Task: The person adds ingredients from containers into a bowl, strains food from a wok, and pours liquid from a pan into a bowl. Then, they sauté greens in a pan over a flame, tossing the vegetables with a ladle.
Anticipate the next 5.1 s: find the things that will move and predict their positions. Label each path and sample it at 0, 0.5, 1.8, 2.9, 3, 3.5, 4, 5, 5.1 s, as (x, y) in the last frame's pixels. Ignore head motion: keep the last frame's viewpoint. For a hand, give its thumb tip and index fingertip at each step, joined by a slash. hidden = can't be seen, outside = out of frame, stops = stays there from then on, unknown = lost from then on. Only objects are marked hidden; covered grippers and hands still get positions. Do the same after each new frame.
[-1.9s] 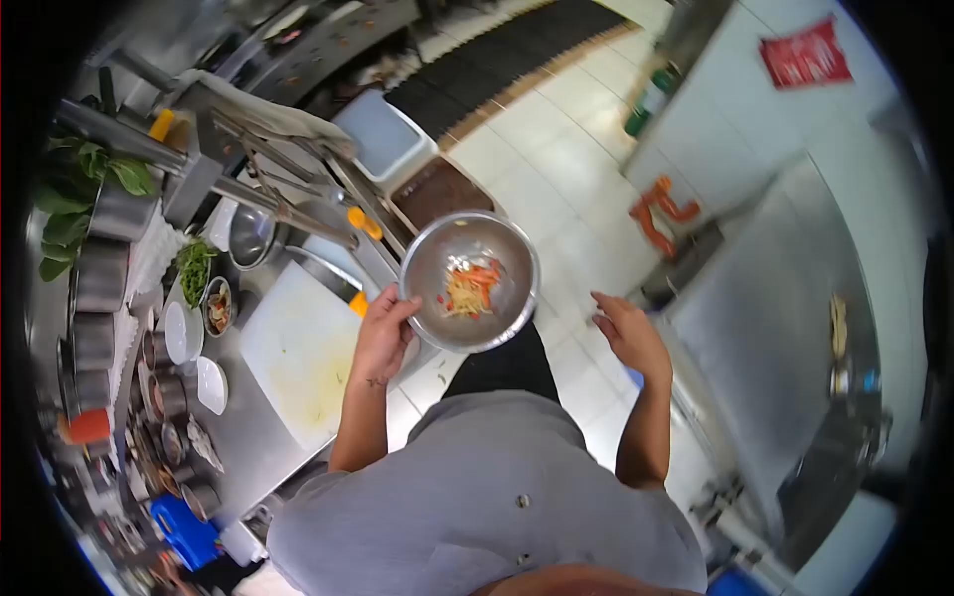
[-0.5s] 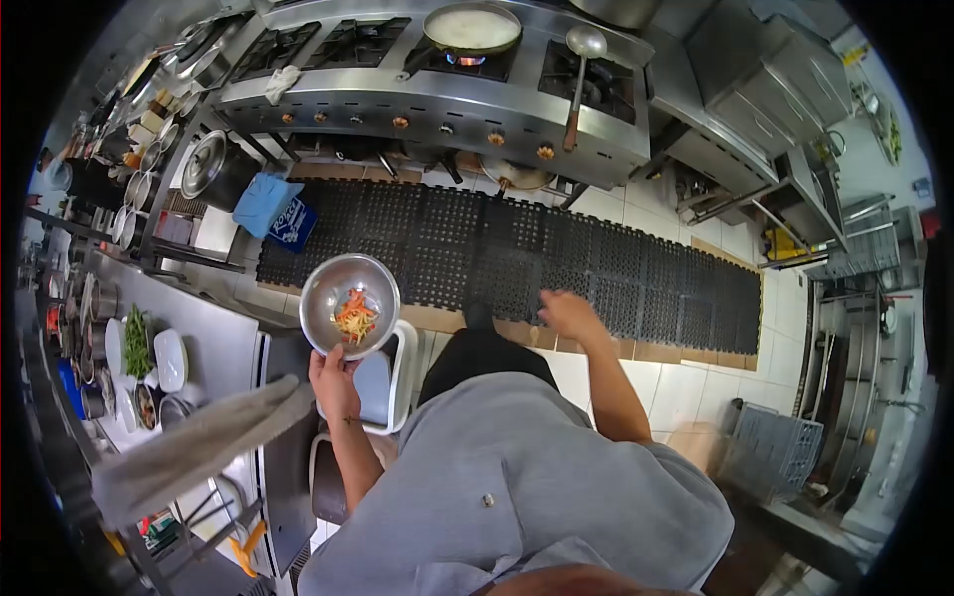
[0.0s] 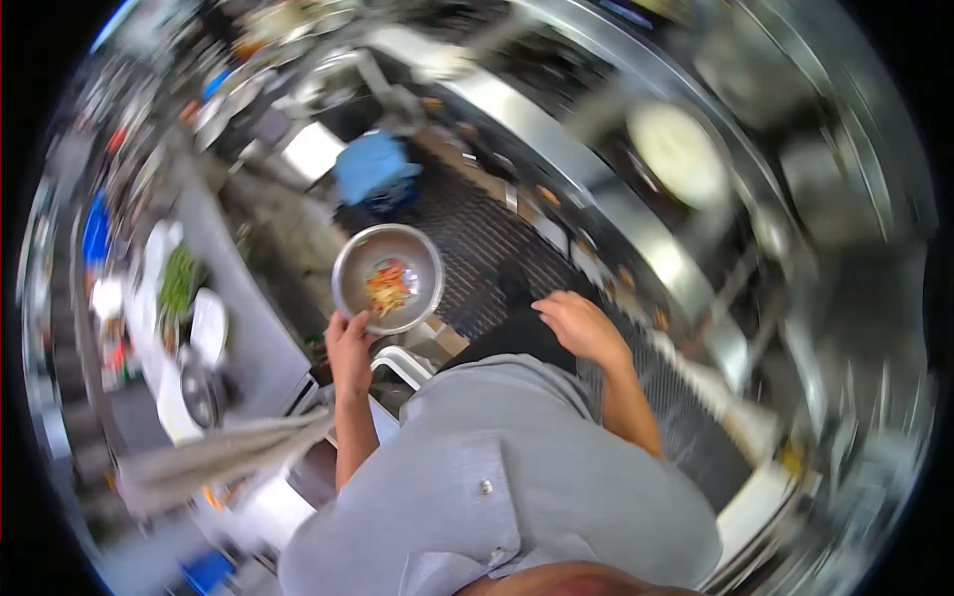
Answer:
steel mixing bowl with sliced vegetables: (388, 279) (290, 187) (250, 91) (248, 103) (249, 101) (210, 148) (202, 155) (217, 121) (218, 122)
left hand: (363, 311)/(363, 308) (284, 215)/(284, 216) (240, 103)/(240, 105) (241, 113)/(240, 115) (241, 111)/(241, 114) (212, 158)/(211, 161) (205, 162)/(201, 170) (214, 130)/(211, 133) (215, 131)/(212, 134)
right hand: (543, 318)/(540, 309) (359, 67)/(354, 67) (349, 2)/(352, 4) (302, 18)/(303, 18) (304, 18)/(305, 18) (305, 10)/(309, 11) (318, 6)/(320, 7) stops

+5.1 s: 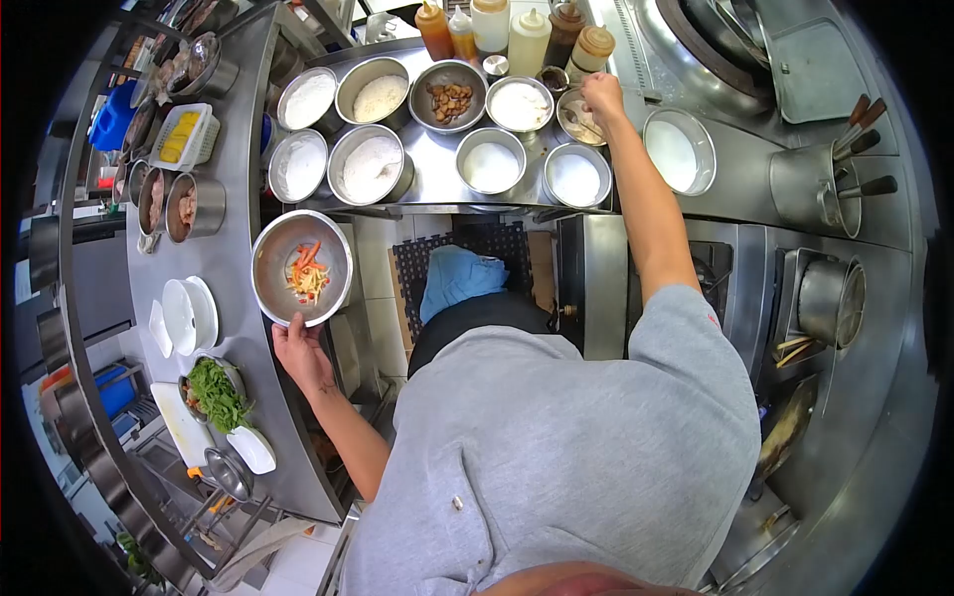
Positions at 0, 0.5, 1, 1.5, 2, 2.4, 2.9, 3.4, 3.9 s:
steel mixing bowl with sliced vegetables: (303, 268) (319, 251) (409, 176) (428, 162) (429, 176) (439, 178) (459, 184) (458, 187) (487, 189)
long-handled metal spoon: hidden (586, 90) (571, 82) (485, 173) (484, 181) (492, 186) (500, 187) (499, 194) (581, 105)
left hand: (296, 313)/(290, 306) (308, 296)/(304, 292) (383, 215)/(383, 201) (394, 204)/(400, 183) (397, 213)/(401, 191) (405, 218)/(410, 195) (420, 221)/(429, 201) (422, 221)/(430, 201) (453, 219)/(459, 199)
right hand: (582, 79)/(579, 80) (595, 80)/(593, 80) (628, 110)/(614, 106) (536, 210)/(535, 200) (536, 221)/(534, 215) (537, 227)/(535, 222) (539, 229)/(540, 225) (538, 235)/(539, 231) (627, 140)/(608, 141)

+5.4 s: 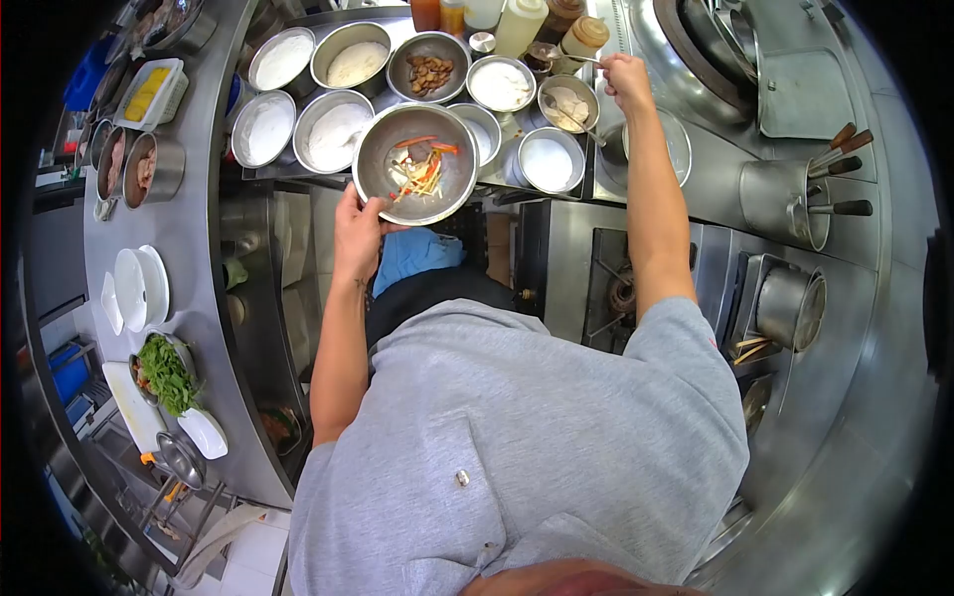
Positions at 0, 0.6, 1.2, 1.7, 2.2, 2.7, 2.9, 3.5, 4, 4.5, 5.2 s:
steel mixing bowl with sliced vegetables: (416, 164) (411, 170) (413, 166) (419, 127) (420, 139) (410, 152) (411, 157) (404, 164) (401, 162) (381, 175) (219, 330)
long-handled metal spoon: (574, 58) (553, 63) (571, 56) (491, 140) (490, 152) (477, 165) (471, 166) (470, 165) (461, 149) (561, 107) hidden
left hand: (385, 197)/(387, 177) (382, 206)/(384, 185) (383, 202)/(384, 181) (382, 166)/(389, 144) (383, 176)/(389, 154) (376, 189)/(381, 168) (374, 194)/(380, 172) (370, 199)/(375, 177) (370, 199)/(376, 176) (355, 216)/(356, 193) (240, 358)/(234, 350)
right hand: (602, 61)/(596, 64) (562, 59)/(561, 61) (600, 59)/(595, 65) (542, 173)/(539, 167) (531, 199)/(530, 195) (527, 210)/(519, 205) (520, 208)/(516, 204) (516, 202)/(513, 198) (504, 192)/(499, 194) (575, 93)/(569, 96) (520, 105)/(540, 84)

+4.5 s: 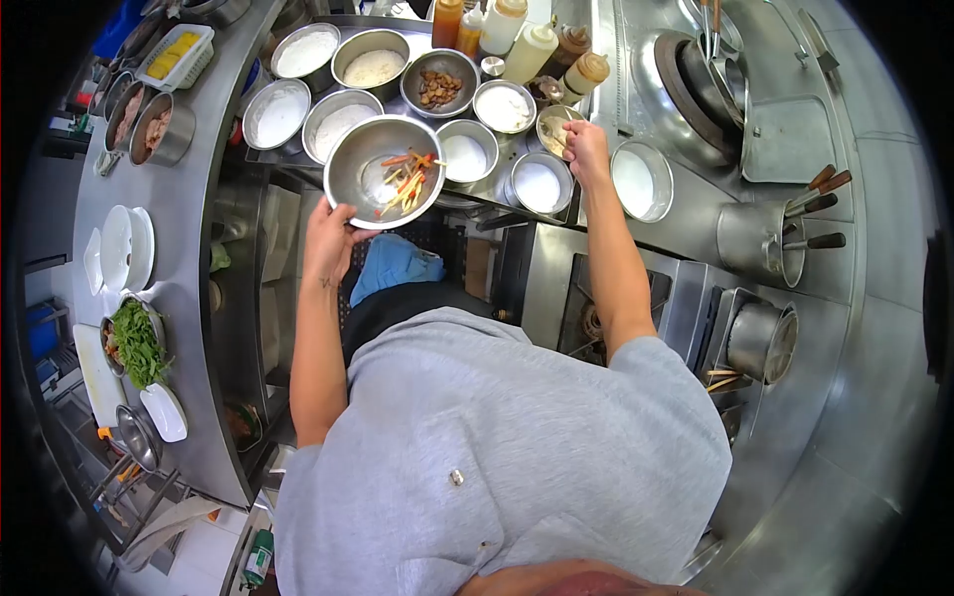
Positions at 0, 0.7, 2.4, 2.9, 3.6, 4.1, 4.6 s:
steel mixing bowl with sliced vegetables: (385, 171) (189, 315) hidden hidden hidden hidden hidden
brass stove knob: hidden hidden (469, 490) (474, 448) stops
left hand: (354, 206)/(357, 185) (215, 335)/(210, 326) unknown
right hand: (572, 121)/(566, 124) (521, 125)/(541, 109) (417, 474)/(415, 472) (476, 433)/(479, 439) (472, 442)/(472, 454) (472, 442)/(472, 453) (474, 440)/(473, 446)

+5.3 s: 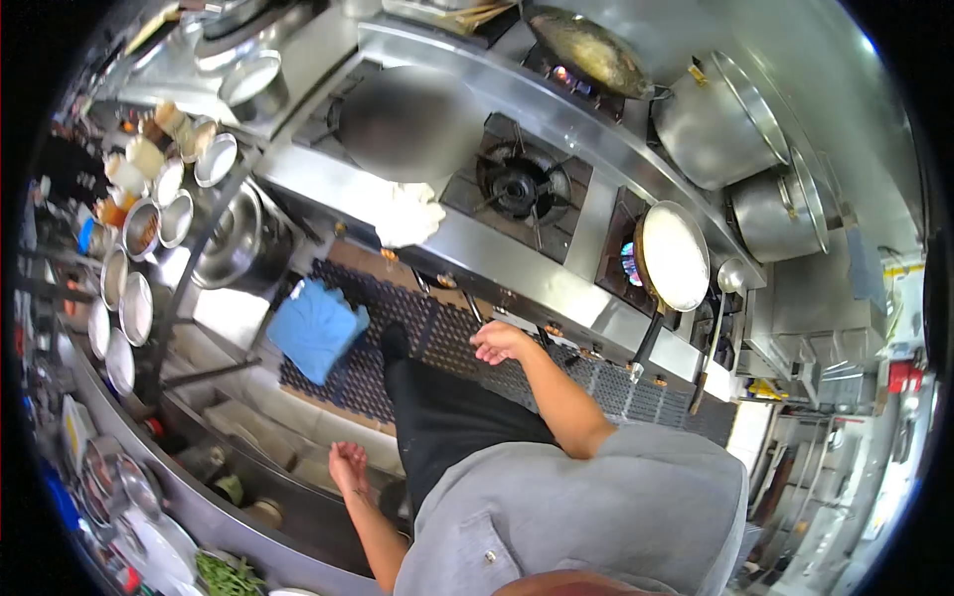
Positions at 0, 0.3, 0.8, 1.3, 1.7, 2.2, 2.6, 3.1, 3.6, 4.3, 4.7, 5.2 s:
wire mesh strainer with handle: hidden outside outside outside (658, 19) (652, 15) outside outside outside outside (670, 21) (655, 16)
left hand: (329, 443)/(341, 442) (296, 371)/(310, 375) (247, 272)/(257, 283) (305, 222)/(311, 236) (302, 225)/(309, 239) (293, 222)/(302, 234) (298, 217)/(307, 230) (284, 209)/(298, 221) (269, 225)/(282, 235) (283, 218)/(296, 229) (295, 208)/(306, 219) (281, 225)/(294, 235)
right hand: (473, 331)/(474, 337) (531, 40)/(504, 46) outside (667, 100)/(672, 91) (653, 117)/(664, 111) (640, 107)/(642, 101) (651, 109)/(649, 102) (616, 72)/(614, 70) (580, 53)/(580, 50) (668, 111)/(666, 100) (693, 136)/(693, 124) (660, 111)/(662, 107)

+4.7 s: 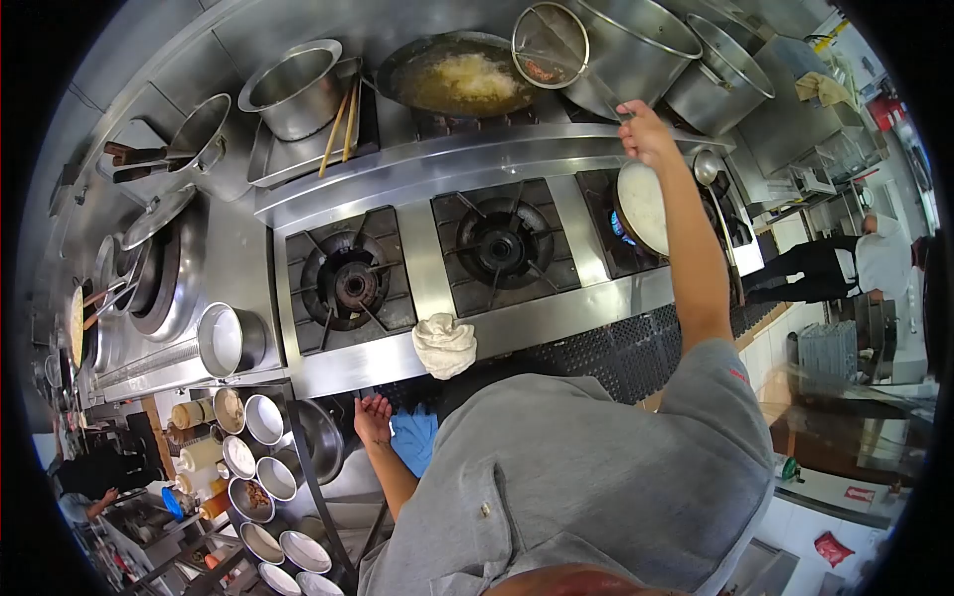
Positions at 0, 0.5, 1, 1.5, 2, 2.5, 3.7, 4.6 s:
wire mesh strainer with handle: (550, 45) (530, 50) (409, 6) (272, 72) (460, 7) (515, 53) (477, 50) (475, 37)
left hand: (353, 399)/(368, 399) (354, 417)/(370, 415) (359, 414)/(373, 413) (360, 426)/(374, 421) (366, 418)/(380, 421) (376, 428)/(389, 429) (375, 421)/(389, 422) (375, 429)/(388, 431)
right hand: (625, 127)/(616, 109) (581, 120)/(579, 110) (482, 89)/(477, 75) (341, 94)/(347, 83) (519, 89)/(515, 87) (549, 107)/(549, 105) (546, 114)/(539, 90) (567, 126)/(555, 96)

